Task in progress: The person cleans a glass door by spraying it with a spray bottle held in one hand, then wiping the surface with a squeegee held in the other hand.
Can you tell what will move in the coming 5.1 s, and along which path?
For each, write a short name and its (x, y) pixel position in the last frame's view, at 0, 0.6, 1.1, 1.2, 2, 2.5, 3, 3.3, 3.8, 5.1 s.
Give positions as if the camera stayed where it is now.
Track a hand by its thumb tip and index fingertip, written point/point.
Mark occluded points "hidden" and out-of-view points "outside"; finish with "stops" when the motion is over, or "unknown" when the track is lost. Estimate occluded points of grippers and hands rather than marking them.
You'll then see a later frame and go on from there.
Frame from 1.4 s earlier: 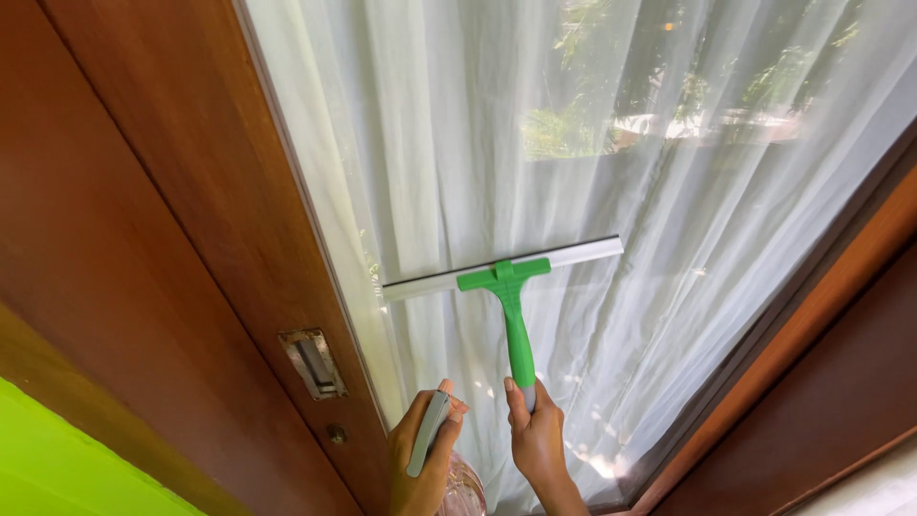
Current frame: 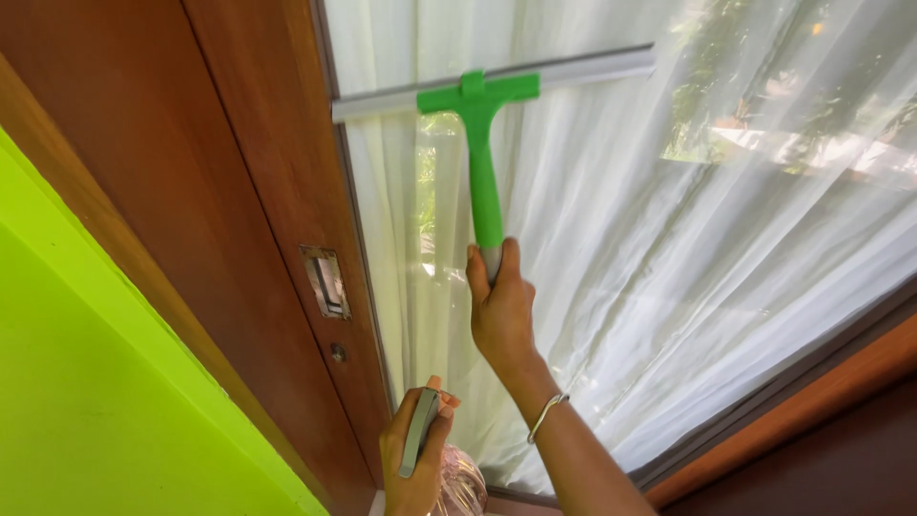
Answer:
green squeegee: (479, 132) (474, 330) (512, 372) (540, 364) (727, 142) (613, 317) (583, 362) (583, 375) (737, 360) (845, 158)
pink spray bottle with grey trigger head: (438, 459) (445, 462) (432, 432) (429, 429) (438, 407) (495, 418) (492, 466) (489, 489) (516, 487) (523, 411)
left hand: (447, 409)/(448, 396) (452, 413)/(450, 397) (447, 386)/(450, 389) (451, 379)/(453, 381) (460, 371)/(468, 356) (510, 386)/(517, 374) (503, 415)/(502, 395) (501, 438)/(501, 423) (530, 430)/(530, 414) (539, 369)/(546, 355)
right hand: (473, 253)/(493, 260) (489, 398)/(502, 403) (521, 439)/(536, 456) (535, 438)/(549, 451) (664, 256)/(645, 266) (598, 380)/(605, 385) (578, 427)/(589, 437) (587, 448)/(597, 465) (694, 444)/(690, 450) (762, 263)/(749, 276)

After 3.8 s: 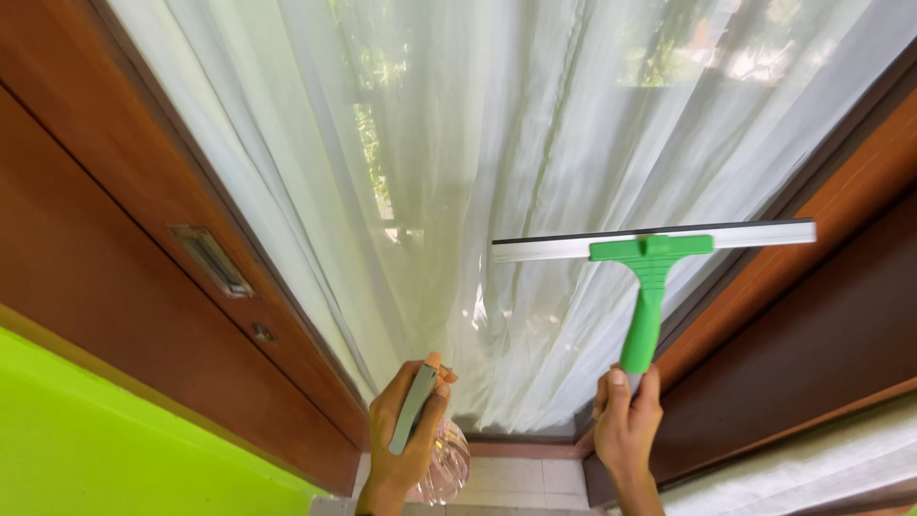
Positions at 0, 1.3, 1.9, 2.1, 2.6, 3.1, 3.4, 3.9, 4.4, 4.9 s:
green squeegee: (651, 284) (712, 54) (600, 314) (582, 340) (649, 251) (775, 36) (690, 121) (603, 316) (602, 349) (640, 270)
pink spray bottle with grey trigger head: (430, 439) (432, 364) (459, 379) (465, 398) (466, 423) (479, 429) (491, 403) (481, 403) (435, 396) (421, 379)
left hand: (441, 382)/(443, 366) (445, 322)/(454, 306) (474, 338)/(478, 319) (477, 356)/(481, 338) (473, 388)/(477, 371) (491, 380)/(491, 368) (502, 360)/(505, 345) (500, 362)/(506, 352) (462, 362)/(467, 358) (443, 354)/(453, 342)
right hand: (614, 370)/(612, 377) (643, 181)/(638, 197) (583, 368)/(590, 369) (571, 400)/(581, 404) (629, 356)/(634, 360) (732, 123)/(722, 151) (657, 229)/(662, 243) (584, 373)/(591, 376) (583, 410)/(588, 427) (607, 333)/(611, 335)

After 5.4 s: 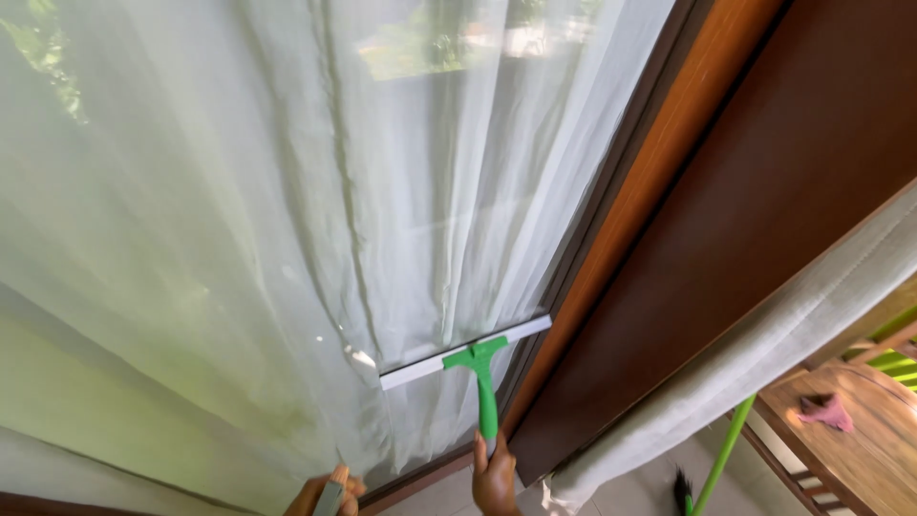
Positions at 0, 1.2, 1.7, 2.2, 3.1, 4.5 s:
green squeegee: (483, 377) (516, 304) (485, 353) (474, 400) (499, 416) (470, 451)
pink spray bottle with grey trigger head: (332, 496) outside (379, 490) outside outside outside
left hand: (344, 477)/(348, 477) (409, 505)/(411, 493) (390, 482)/(388, 471) (390, 499)/(390, 492) (401, 513)/(401, 507) (398, 512)/(397, 498)
right hand: (480, 430)/(482, 421) (507, 359)/(510, 363) (482, 411)/(491, 402) (473, 445)/(477, 443) (491, 473)/(491, 477) (470, 491)/(474, 498)

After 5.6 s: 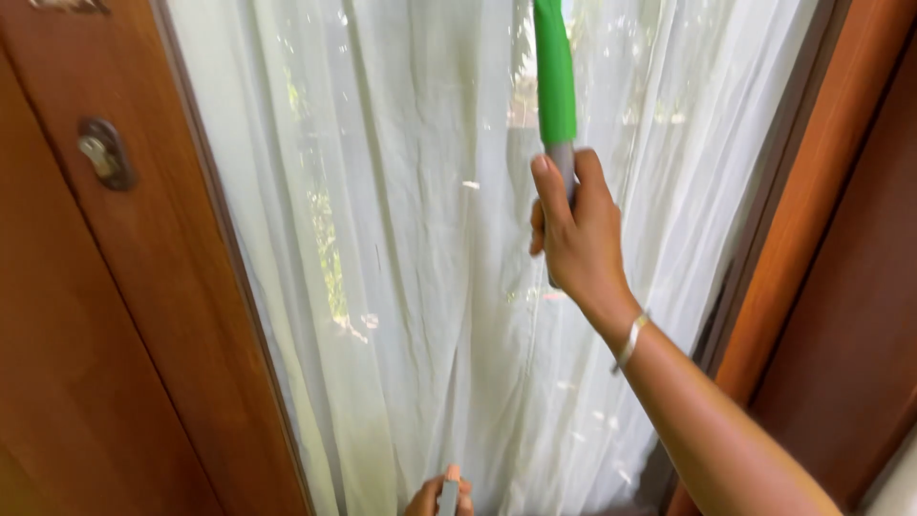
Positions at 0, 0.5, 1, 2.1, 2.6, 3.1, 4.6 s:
green squeegee: (555, 64) (508, 53) (492, 278) outside (381, 3) (349, 199) (453, 280)
pink spray bottle with grey trigger head: (449, 496) (446, 479) hidden (445, 485) (438, 488) outside outside
right hand: (538, 170)/(549, 195) (492, 135)/(503, 167) (485, 365)/(493, 376) outside/(383, 35) (367, 55)/(399, 73) (375, 313)/(402, 314) (464, 398)/(476, 399)

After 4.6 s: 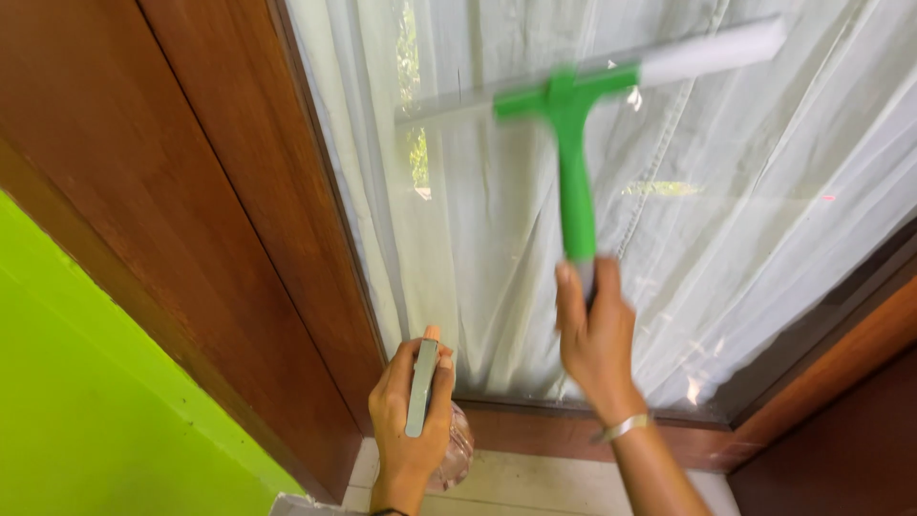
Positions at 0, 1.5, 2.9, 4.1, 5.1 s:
green squeegee: (570, 143) (544, 374) (463, 391) (586, 439) (643, 418)
pink spray bottle with grey trigger head: (437, 417) (440, 421) (441, 429) (541, 441) (594, 440)
left hand: (440, 358)/(442, 354) (447, 356)/(439, 348) (447, 366)/(443, 361) (561, 383)/(554, 374) (622, 391)/(618, 380)
right hand: (559, 279)/(572, 283) (534, 456)/(539, 447) (496, 442)/(513, 429) (579, 498)/outside (639, 481)/(642, 496)

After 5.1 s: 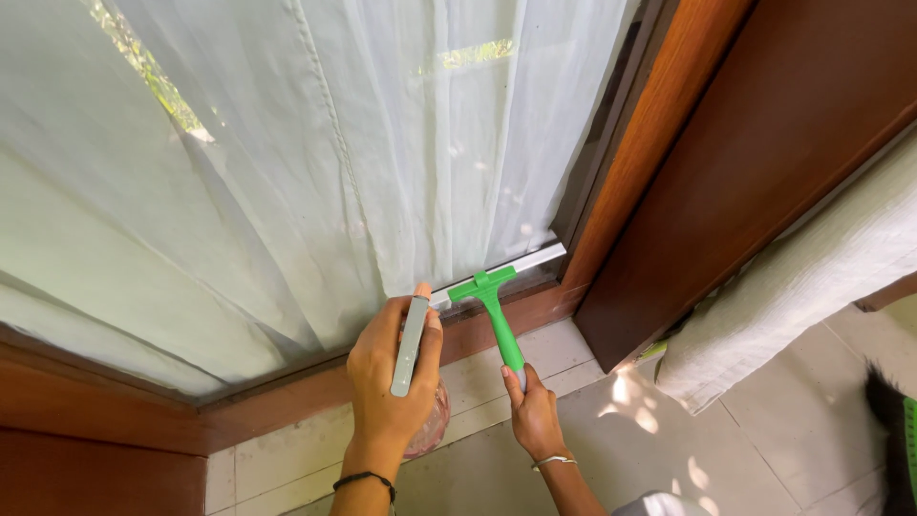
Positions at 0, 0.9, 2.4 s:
pink spray bottle with grey trigger head: (418, 383) (413, 400) (406, 409)
left hand: (432, 315)/(428, 303) (427, 329)/(420, 312) (417, 338)/(410, 321)
right hand: (505, 369)/(513, 378) (505, 373)/(512, 390) (499, 376)/(502, 408)

